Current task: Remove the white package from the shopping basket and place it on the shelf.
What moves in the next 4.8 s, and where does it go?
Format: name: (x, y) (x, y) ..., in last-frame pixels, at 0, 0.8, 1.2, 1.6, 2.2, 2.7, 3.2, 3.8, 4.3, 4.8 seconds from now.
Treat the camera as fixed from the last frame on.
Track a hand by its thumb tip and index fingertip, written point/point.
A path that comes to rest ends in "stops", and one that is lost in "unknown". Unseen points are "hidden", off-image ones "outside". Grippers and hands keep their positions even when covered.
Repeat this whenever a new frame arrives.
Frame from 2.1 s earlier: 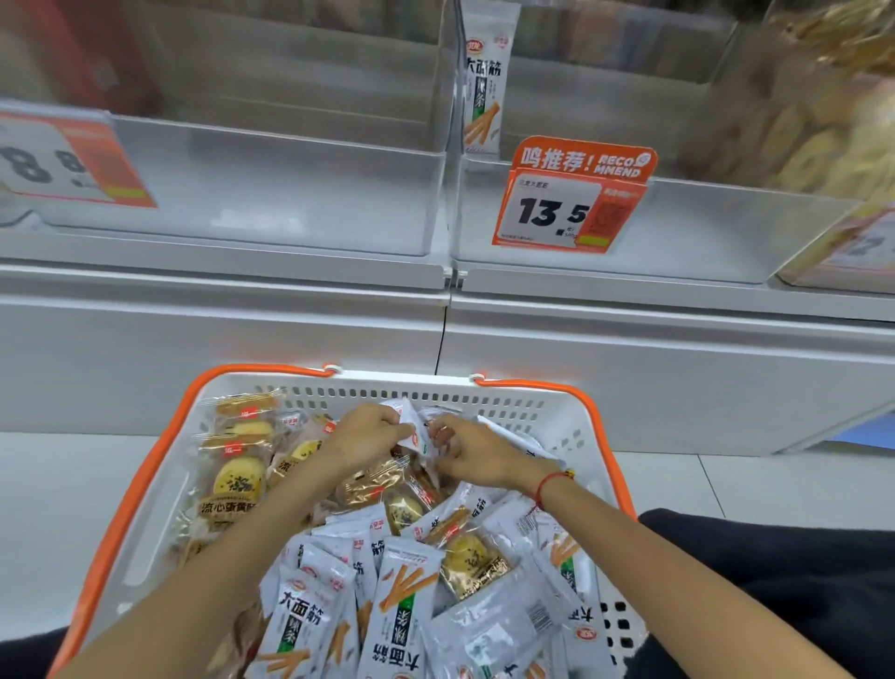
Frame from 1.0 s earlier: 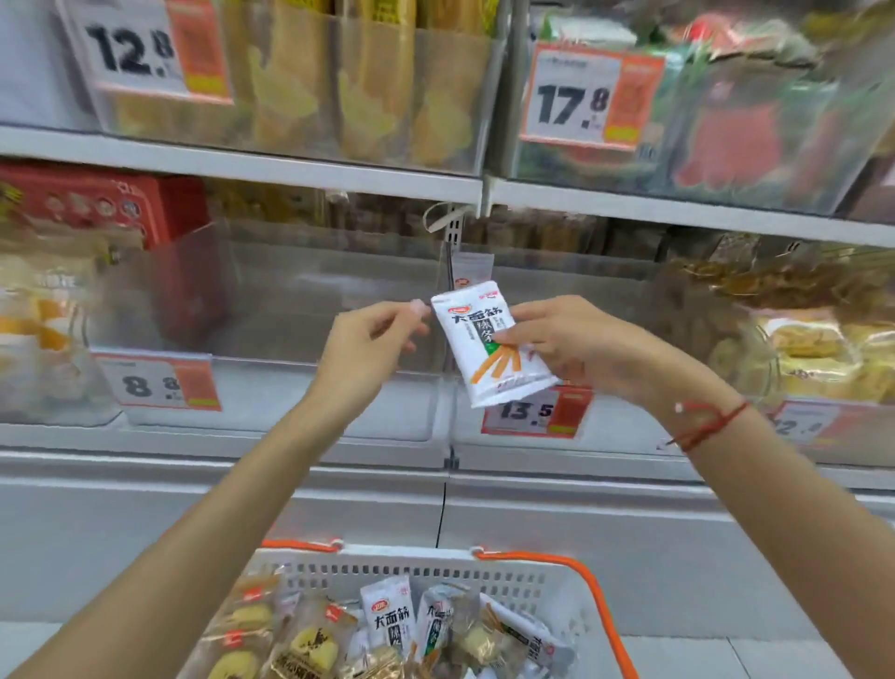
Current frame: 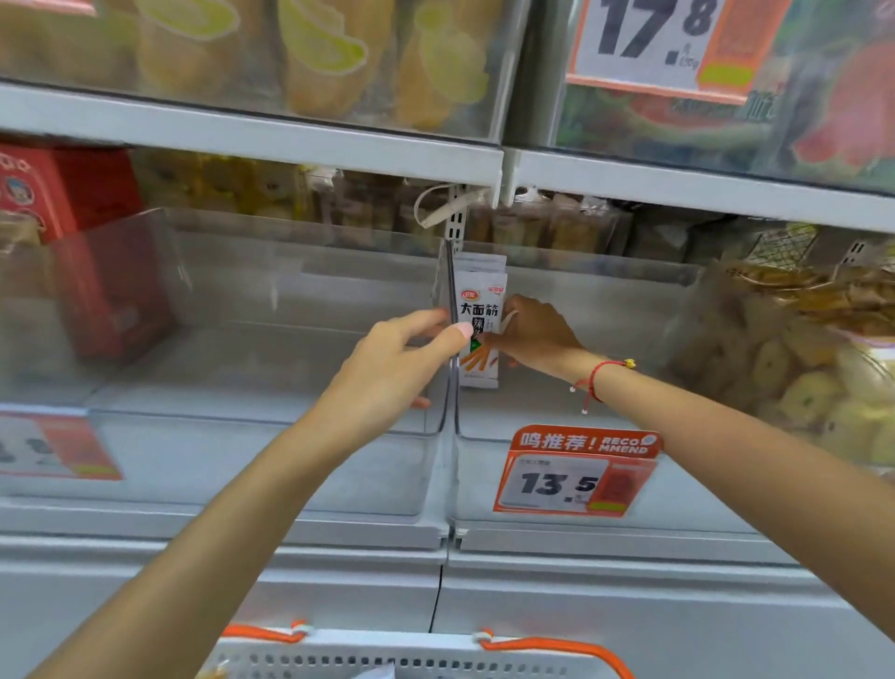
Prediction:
white spicy-strip snack packet: outside outside outside outside outside outside (444, 608) (534, 338) (482, 326) (482, 328)
left hand: (465, 316)/(468, 299) (475, 313)/(452, 301) (443, 447)/(442, 408) outside outside outside (395, 545)/(393, 555) (482, 323)/(453, 301) (478, 324)/(454, 294) (487, 324)/(456, 294)
right hand: (475, 334)/(489, 316) (518, 325)/(520, 316) (520, 506)/(520, 487) outside outside outside (464, 553)/(448, 536) (536, 337)/(539, 338) (473, 344)/(486, 333) (475, 345)/(486, 345)

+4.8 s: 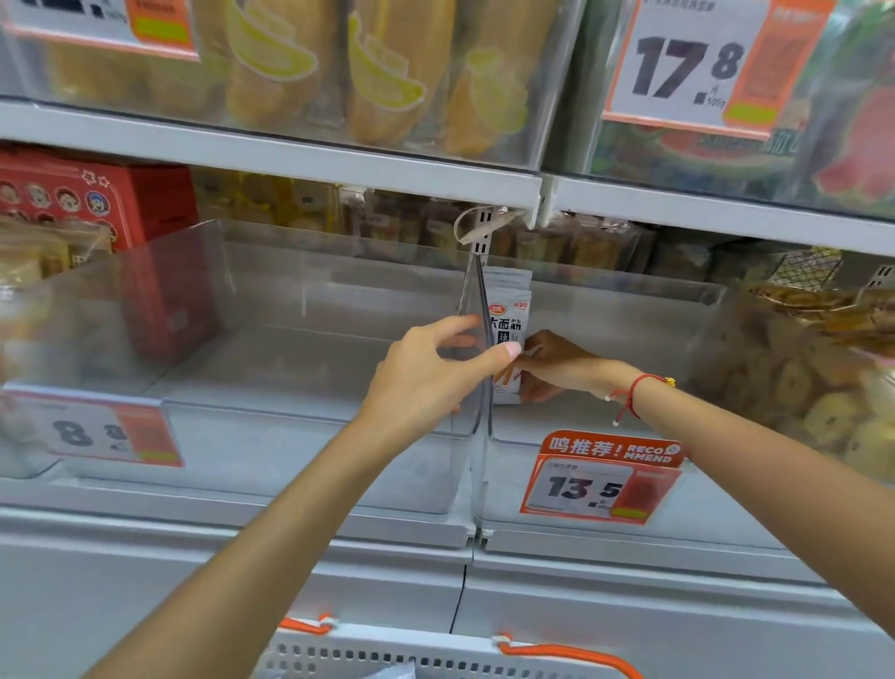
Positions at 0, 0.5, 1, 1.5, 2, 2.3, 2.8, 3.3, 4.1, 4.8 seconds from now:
white spicy-strip snack packet: outside outside outside outside outside (424, 621) (581, 405) (518, 356) (506, 354) (509, 359)
left hand: (519, 336)/(487, 307) (520, 341)/(483, 317) (414, 597)/(413, 589) outside outside (389, 635)/(390, 633) (461, 351)/(459, 385) (493, 333)/(489, 322) (495, 332)/(492, 322) (488, 364)/(479, 363)
right hand: (499, 356)/(509, 357) (575, 344)/(574, 345) (503, 673)/(492, 678) outside outside (429, 646)/(430, 600) (580, 390)/(555, 408) (521, 369)/(514, 350) (504, 369)/(509, 366) (534, 464)/(535, 464)

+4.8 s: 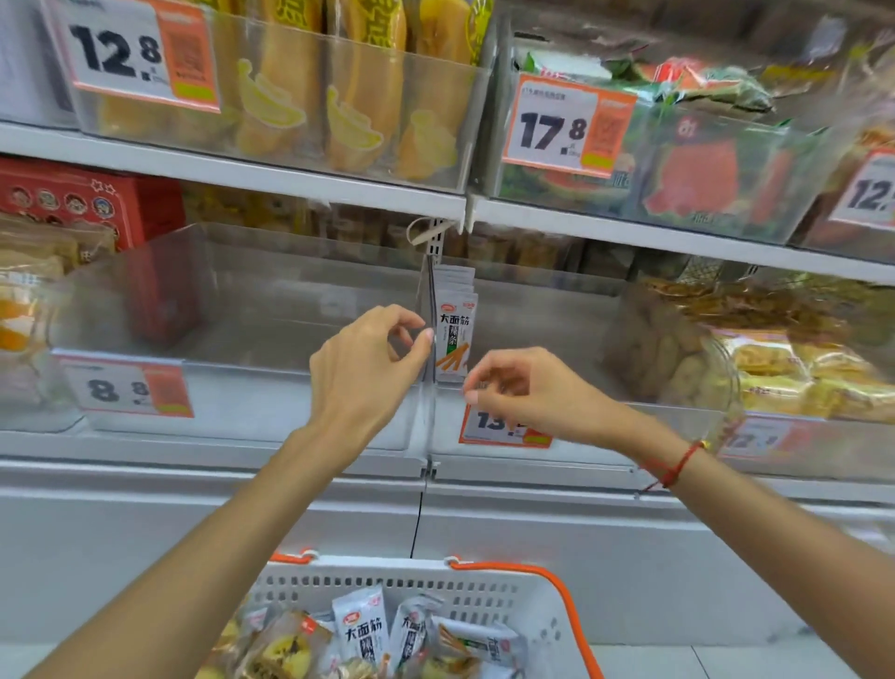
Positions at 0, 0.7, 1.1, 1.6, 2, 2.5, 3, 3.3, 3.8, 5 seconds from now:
white spicy-strip snack packet: (361, 624) (359, 631) (364, 631) (395, 551) (469, 452) (497, 316) (454, 341) stops
left hand: (431, 328)/(425, 329) (336, 631)/(348, 596) (352, 633)/(344, 598) (386, 568)/(391, 549) (439, 432)/(440, 438) (447, 322)/(433, 299) (450, 323)/(436, 304) (448, 324)/(435, 302) (448, 323)/(436, 305) (355, 675)/(366, 635)
right hand: (463, 396)/(464, 396) (405, 657)/(393, 649) (378, 657)/(383, 663) (408, 553)/(398, 544) (475, 442)/(456, 440) (500, 318)/(498, 323) (452, 345)/(464, 357) (450, 349)/(452, 352) (496, 315)/(491, 310) outside

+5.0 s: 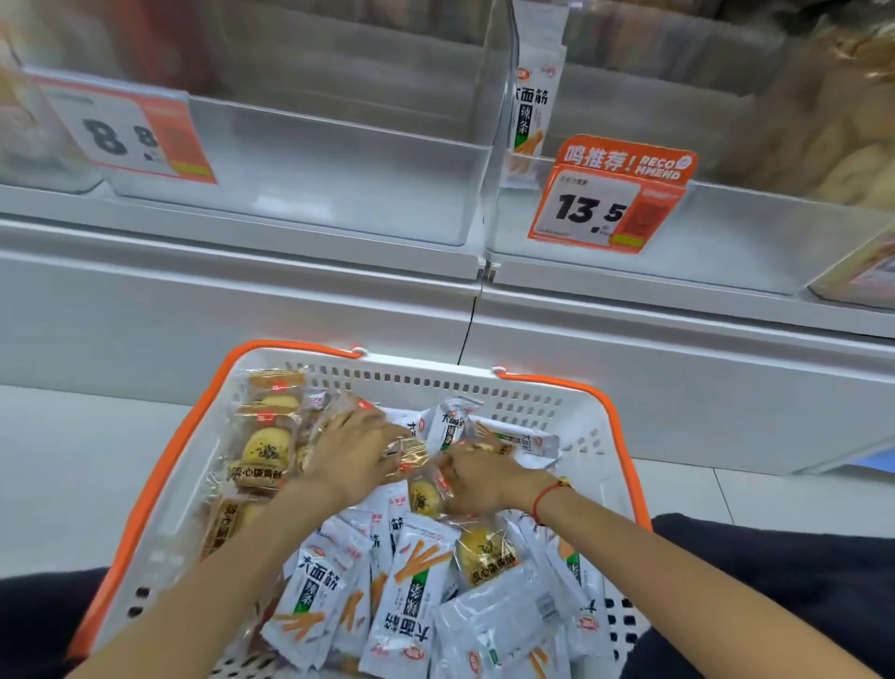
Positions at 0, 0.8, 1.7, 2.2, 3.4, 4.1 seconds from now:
white spicy-strip snack packet: hidden (444, 374) (679, 75) (540, 118) (529, 120) (529, 120)
left hand: (405, 449)/(415, 421) (422, 372)/(408, 364) (504, 16)/(511, 26) (520, 60)/(511, 49) (521, 59)/(513, 42) (392, 336)/(406, 347)
right hand: (440, 502)/(448, 480) (477, 376)/(477, 368) (653, 72)/(630, 93) (540, 120)/(532, 105) (598, 84)/(591, 71) (465, 430)/(461, 429)

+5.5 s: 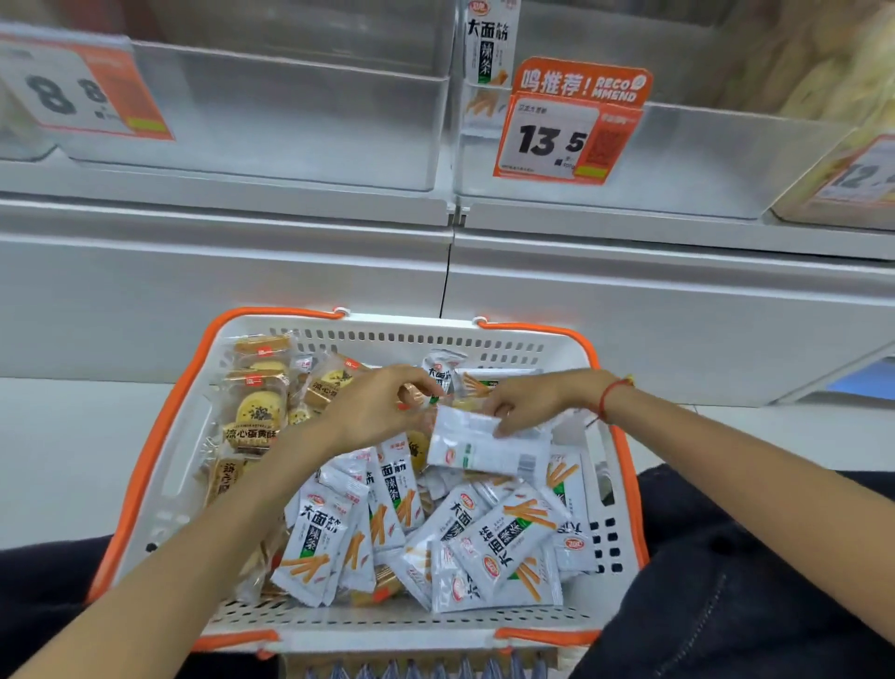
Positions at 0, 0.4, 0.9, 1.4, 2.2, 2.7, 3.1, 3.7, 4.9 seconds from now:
white spicy-strip snack packet: (488, 445) (446, 361) (435, 248) outside (490, 75) stops
white spicy-strip snack packet: (399, 484) (399, 484) (399, 484) (399, 484) (399, 484) (399, 484) (399, 484) (399, 484) (425, 196)
left hand: (441, 419)/(448, 391) (435, 355)/(439, 333) (411, 197)/(415, 219) outside outside outside (439, 85)/(446, 65) (384, 438)/(387, 413) (410, 187)/(415, 172)
right hand: (495, 432)/(500, 440) (461, 352)/(441, 359) (458, 264)/(452, 272) outside (497, 92)/(494, 99) (541, 32)/(538, 20) (515, 165)/(514, 160) (440, 419)/(443, 409) (424, 194)/(421, 199)

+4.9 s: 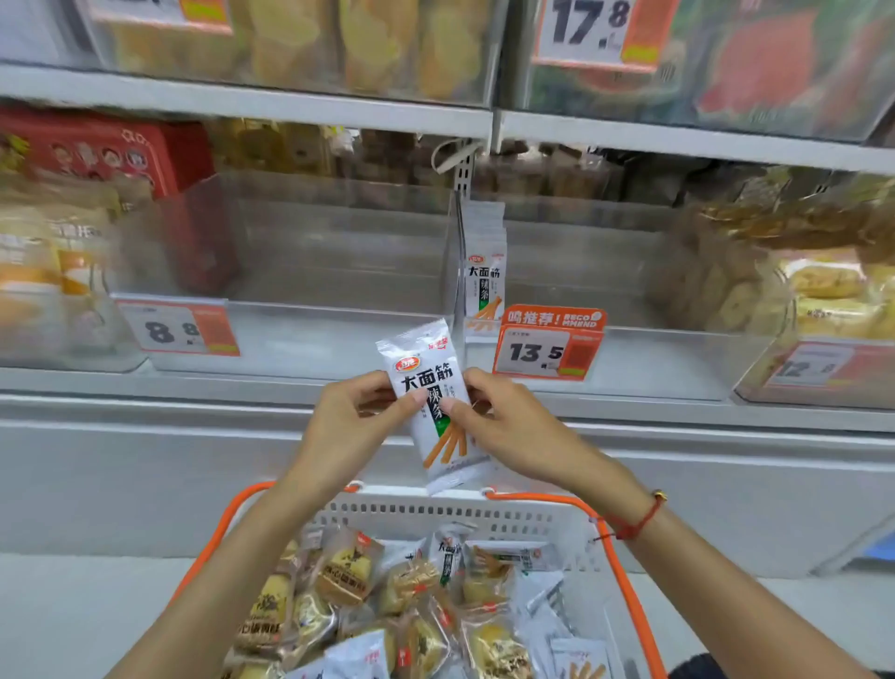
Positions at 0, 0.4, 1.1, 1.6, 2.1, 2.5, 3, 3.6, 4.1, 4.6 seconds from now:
white spicy-strip snack packet: (436, 406) (562, 260) (488, 298) stops
white spicy-strip snack packet: outside outside outside outside outside outside outside (399, 617) (420, 415) (555, 240)
left hand: (424, 397)/(429, 386) (469, 258)/(455, 247) (475, 261)/(466, 257) (472, 260)/(462, 255) (446, 318)/(447, 286) (375, 519)/(381, 507) (361, 655)/(344, 659) (380, 604)/(372, 606) (401, 407)/(402, 404) (468, 264)/(461, 262)
right hand: (435, 401)/(432, 400) (559, 254)/(551, 277) (491, 299)/(496, 299) (507, 299)/(504, 295) (488, 352)/(491, 353) (441, 559)/(433, 561) (375, 659)/(397, 646) (417, 593)/(409, 577) (425, 418)/(415, 396) (557, 245)/(551, 255)

